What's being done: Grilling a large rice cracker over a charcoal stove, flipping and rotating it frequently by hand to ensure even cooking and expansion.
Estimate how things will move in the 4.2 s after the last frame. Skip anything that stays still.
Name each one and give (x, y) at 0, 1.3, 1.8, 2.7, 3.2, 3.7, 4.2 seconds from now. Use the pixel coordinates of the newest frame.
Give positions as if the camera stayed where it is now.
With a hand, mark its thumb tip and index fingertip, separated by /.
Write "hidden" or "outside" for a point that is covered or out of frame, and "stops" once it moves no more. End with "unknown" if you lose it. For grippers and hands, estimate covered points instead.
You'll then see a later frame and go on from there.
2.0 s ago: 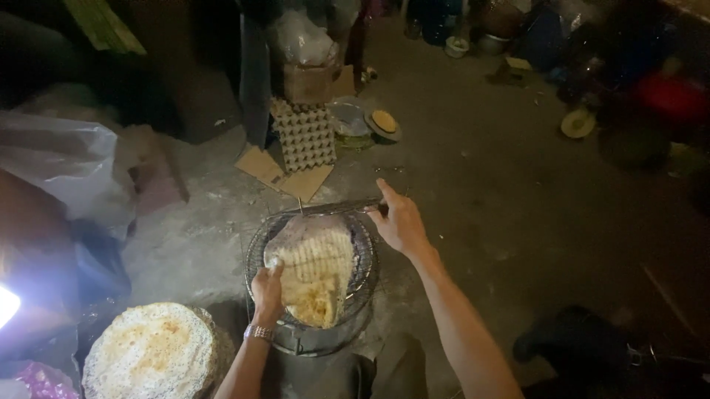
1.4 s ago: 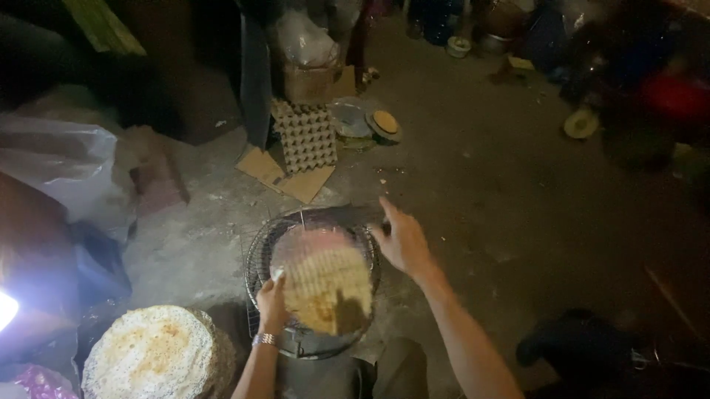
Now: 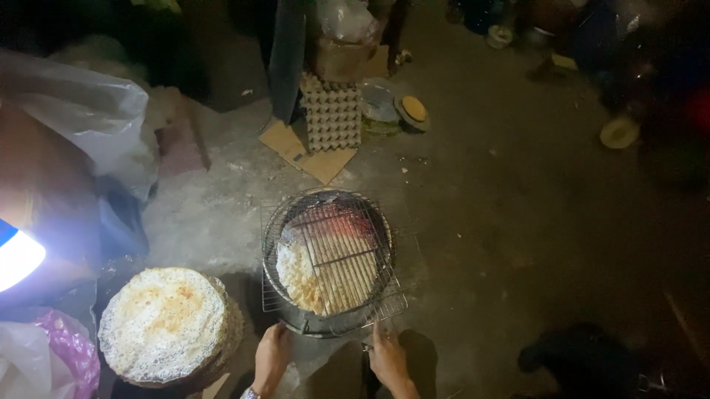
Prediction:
left hand: (285, 333)/(283, 324) (312, 339)/(306, 305) (311, 338)/(306, 307) (310, 329)/(307, 298) (313, 322)/(310, 290) (307, 320)/(313, 284) (307, 317)/(313, 282)

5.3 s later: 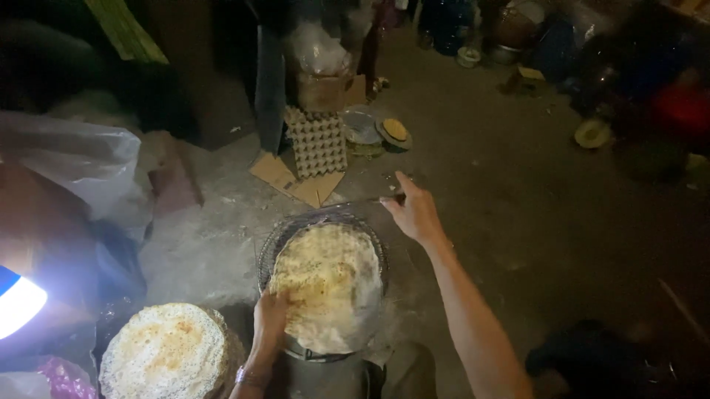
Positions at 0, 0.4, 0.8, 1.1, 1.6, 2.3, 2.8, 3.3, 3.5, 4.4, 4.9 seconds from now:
large round rice cracker: (325, 286) (316, 281) (319, 285) (318, 285) (318, 285) (318, 285) (318, 285) (318, 285) (318, 285) (317, 287) (317, 266)
rectangular wire grill rack: (324, 211) (315, 273) (321, 279) (321, 280) (322, 279) (321, 280) (320, 281) (320, 281) (319, 282) (321, 281) (316, 246)
left hand: (288, 285)/(283, 282) (291, 326)/(292, 303) (308, 345)/(292, 300) (305, 351)/(300, 349) (291, 347)/(297, 353) (291, 341)/(283, 320) (293, 345)/(285, 311) (300, 343)/(286, 307) (294, 341)/(286, 306) (304, 333)/(289, 303) (317, 282)/(312, 277)
right hand: (384, 203)/(399, 173) (368, 296)/(376, 263) (349, 371)/(354, 341) (355, 373)/(356, 339) (347, 374)/(355, 338) (358, 373)/(355, 340) (351, 373)/(354, 339) (350, 374)/(353, 340) (348, 376)/(352, 341) (345, 378)/(354, 340) (381, 276)/(390, 246)

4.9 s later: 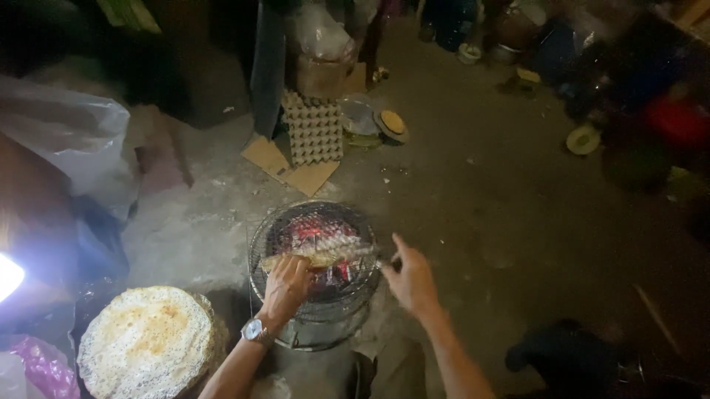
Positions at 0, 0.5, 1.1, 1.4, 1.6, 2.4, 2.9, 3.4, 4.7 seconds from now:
large round rice cracker: (315, 256) (319, 275) (308, 278) stops
rectangular wire grill rack: (316, 236) (331, 213) (322, 270) stops
left hand: (314, 273)/(310, 268) (270, 269)/(272, 290) (258, 286)/(257, 282) (258, 316)/(256, 311) (266, 333)/(266, 329) (280, 342)/(276, 333) (304, 335)/(291, 306) (293, 328)/(299, 294) (293, 326)/(300, 293)
right hand: (381, 270)/(391, 241) (381, 232)/(393, 201) (367, 356)/(360, 334) (371, 357)/(362, 329) (362, 362)/(363, 327) stops

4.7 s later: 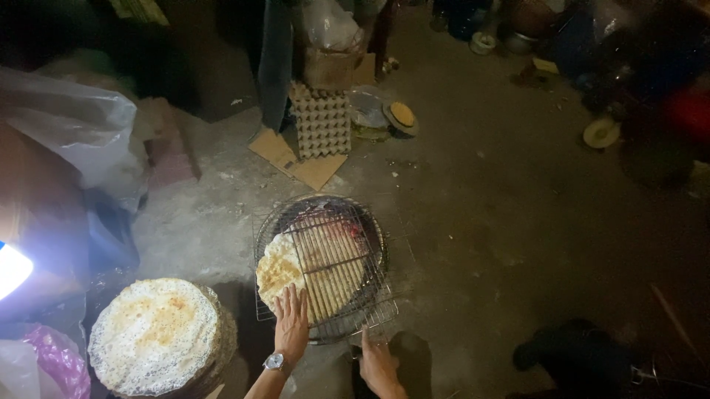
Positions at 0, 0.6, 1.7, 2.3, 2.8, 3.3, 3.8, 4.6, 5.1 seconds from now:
rectangular wire grill rack: (325, 267) (324, 261) (330, 246) (328, 264) stops
left hand: (298, 322)/(305, 289) (300, 316)/(306, 289) (272, 317)/(273, 287) (271, 306)/(263, 304) (274, 319)/(265, 305) (302, 325)/(297, 298) (294, 324)/(297, 296) (288, 325)/(296, 294) (294, 323)/(296, 295)
right hand: (361, 358)/(365, 324) (362, 352)/(370, 318) (375, 315)/(384, 287) (383, 354)/(371, 322) (375, 353)/(372, 321) (368, 355)/(369, 320) stops

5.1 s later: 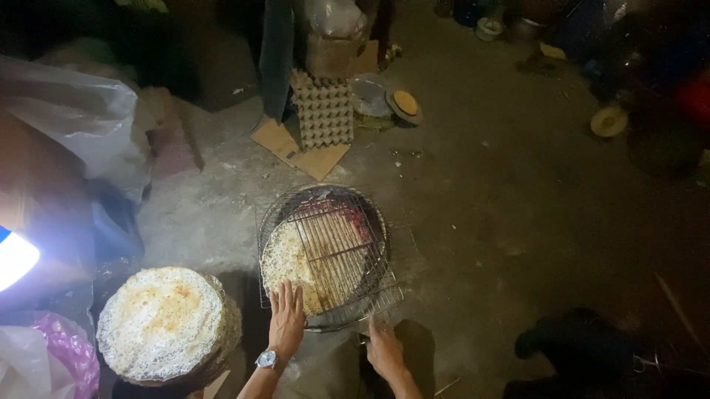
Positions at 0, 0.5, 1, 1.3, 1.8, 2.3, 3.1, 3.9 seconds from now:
large round rice cracker: (313, 264) (313, 264) (313, 259) (320, 231) (328, 255) (319, 262) stops
rectangular wire grill rack: (328, 255) (329, 256) (331, 249) (329, 222) (338, 199) (330, 254) stops
left hand: (298, 314)/(300, 286) (293, 315)/(300, 285) (296, 301)/(304, 280) (306, 263)/(311, 256) (287, 258)/(282, 263) (276, 264)/(271, 269) (290, 311)/(285, 295) (301, 318)/(298, 295)
right hand: (368, 342)/(372, 312) (368, 343)/(371, 313) (370, 337)/(378, 304) (395, 260)/(408, 227) (385, 219)/(397, 187) (373, 339)/(370, 313) stops

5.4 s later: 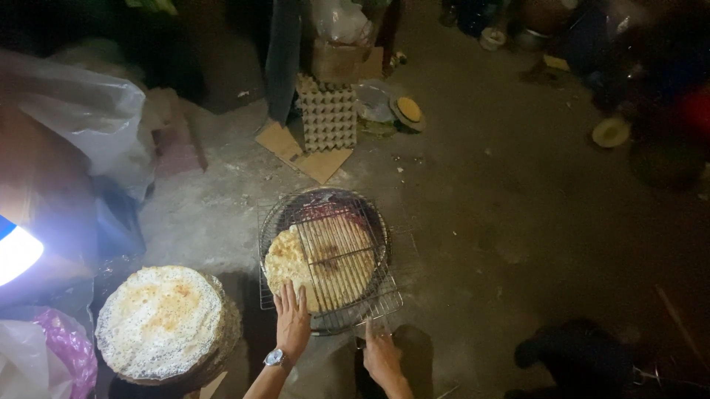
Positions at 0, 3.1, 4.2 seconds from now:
left hand: (296, 316)/(302, 285) outside outside

